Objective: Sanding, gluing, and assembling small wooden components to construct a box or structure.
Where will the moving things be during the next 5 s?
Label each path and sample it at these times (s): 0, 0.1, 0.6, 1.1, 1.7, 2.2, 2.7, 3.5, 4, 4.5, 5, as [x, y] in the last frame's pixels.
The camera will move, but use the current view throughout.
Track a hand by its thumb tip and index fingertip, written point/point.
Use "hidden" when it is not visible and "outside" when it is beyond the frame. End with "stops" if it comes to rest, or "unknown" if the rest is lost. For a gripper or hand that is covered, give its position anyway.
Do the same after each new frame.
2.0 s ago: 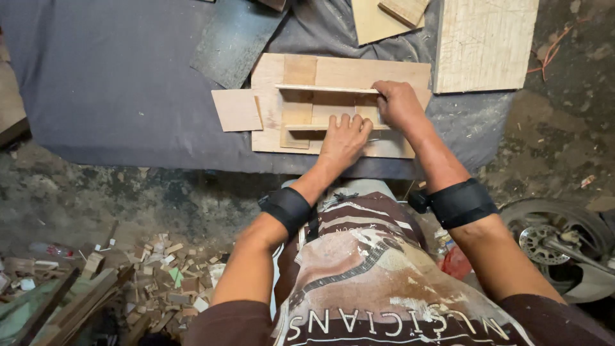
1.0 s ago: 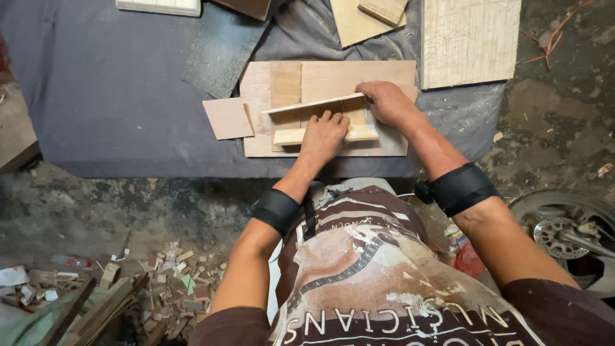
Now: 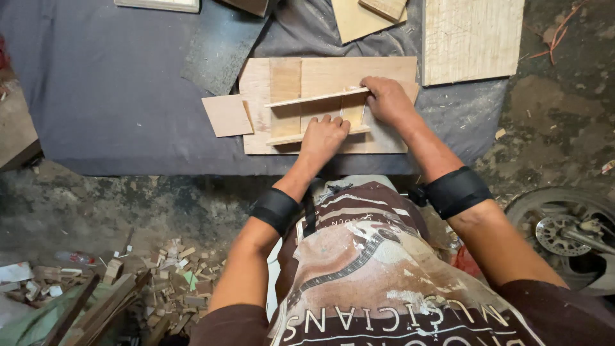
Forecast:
long plywood side panel: [316, 99] [315, 98] [312, 77] stops
long plywood side panel: [318, 136] [318, 134] [320, 125] [319, 125] [314, 125] stops
left hand: [338, 132]/[339, 129] [339, 130]/[339, 128] [341, 124]/[342, 120] [340, 123]/[342, 119] [338, 122]/[339, 120] [335, 123]/[337, 121] [336, 122]/[338, 120] [337, 122]/[339, 119] [334, 120]/[338, 111] [345, 143]/[336, 76] [346, 140]/[338, 74]
right hand: [369, 96]/[363, 85] [368, 93]/[361, 82] [365, 83]/[360, 74] [368, 85]/[362, 74] [369, 85]/[362, 74] [367, 86]/[363, 74] [367, 83]/[363, 72] [366, 86]/[362, 73] [364, 88]/[362, 72] [366, 88]/[362, 66] [416, 117]/[434, 76]

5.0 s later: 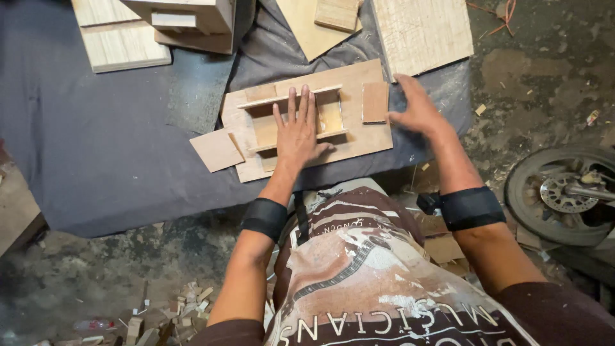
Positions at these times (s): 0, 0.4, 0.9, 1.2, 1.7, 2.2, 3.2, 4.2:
small plywood end panel: [376, 102] [377, 103] [429, 82] [414, 99] [385, 109] [353, 108] [342, 110] [338, 108]
right hand: [390, 114]/[397, 74] [382, 128]/[376, 80] [462, 78]/[419, 76] [450, 88]/[403, 95] [402, 99]/[387, 109] [357, 108]/[357, 103] [342, 114]/[347, 108] [340, 111]/[346, 109]

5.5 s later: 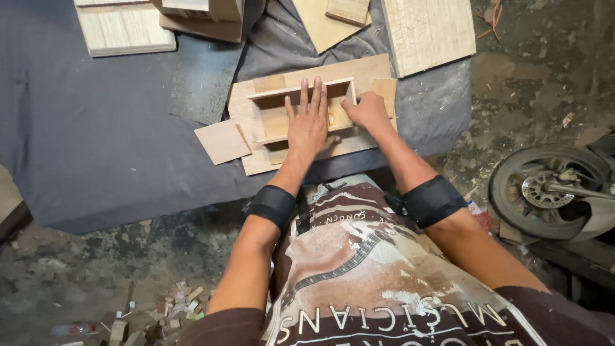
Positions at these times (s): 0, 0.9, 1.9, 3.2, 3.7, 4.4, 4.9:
right hand: [344, 104]/[356, 106] [348, 113]/[358, 111] [354, 110]/[355, 100] [351, 106]/[357, 107] [348, 106]/[356, 107] [360, 135]/[363, 122] [362, 133]/[360, 127]

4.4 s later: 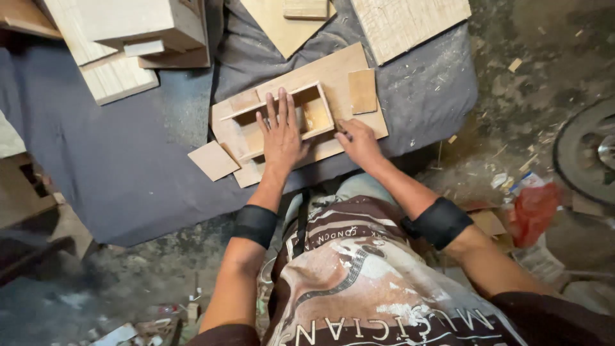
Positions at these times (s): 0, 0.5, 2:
right hand: [338, 135]/[340, 121] [340, 133]/[337, 126] [366, 106]/[362, 94]

